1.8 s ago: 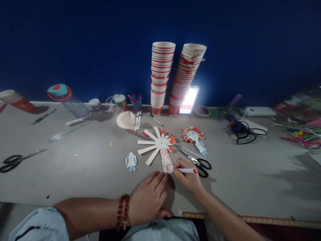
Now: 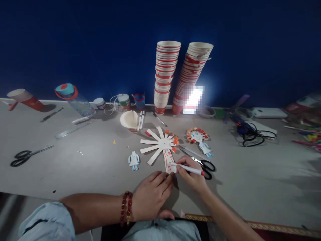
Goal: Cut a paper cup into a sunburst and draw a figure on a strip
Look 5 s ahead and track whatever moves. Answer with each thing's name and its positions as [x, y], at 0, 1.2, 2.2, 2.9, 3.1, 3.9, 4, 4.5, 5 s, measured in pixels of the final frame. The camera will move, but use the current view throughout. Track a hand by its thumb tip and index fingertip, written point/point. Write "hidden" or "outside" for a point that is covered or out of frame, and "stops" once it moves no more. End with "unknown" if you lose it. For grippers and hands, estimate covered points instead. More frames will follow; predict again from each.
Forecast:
right hand: [179, 166]/[178, 167] [180, 167]/[180, 171] [179, 167]/[180, 172] [180, 169]/[181, 174] [180, 169]/[182, 175] [181, 170]/[183, 176] [182, 170]/[183, 176] [184, 166]/[185, 172] [182, 166]/[181, 171]

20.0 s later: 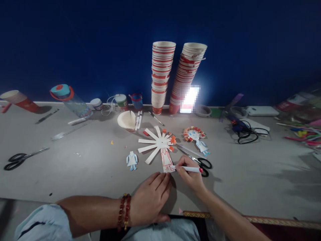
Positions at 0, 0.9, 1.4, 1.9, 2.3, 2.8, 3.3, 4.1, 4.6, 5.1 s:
white marker with red end: [189, 169] [184, 170] stops
right hand: [178, 165]/[180, 171] [175, 167]/[177, 172] [175, 168]/[177, 173] [174, 169]/[176, 173] [174, 169]/[175, 173] [173, 170]/[175, 173] [174, 170]/[175, 173] [173, 170]/[173, 173] [173, 169]/[174, 172] [175, 168]/[177, 172]

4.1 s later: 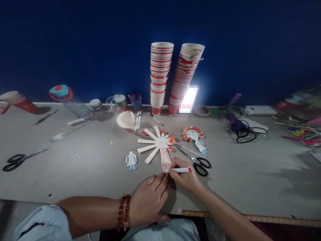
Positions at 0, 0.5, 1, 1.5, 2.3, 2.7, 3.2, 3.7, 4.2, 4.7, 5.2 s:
white marker with red end: [180, 170] [180, 170] [182, 169] [182, 169] [186, 167] [181, 169] stops
right hand: [173, 170]/[172, 172] [172, 169]/[173, 171] [174, 167]/[176, 171] [174, 167]/[176, 171] [176, 165]/[178, 170] [173, 169]/[174, 171] stops

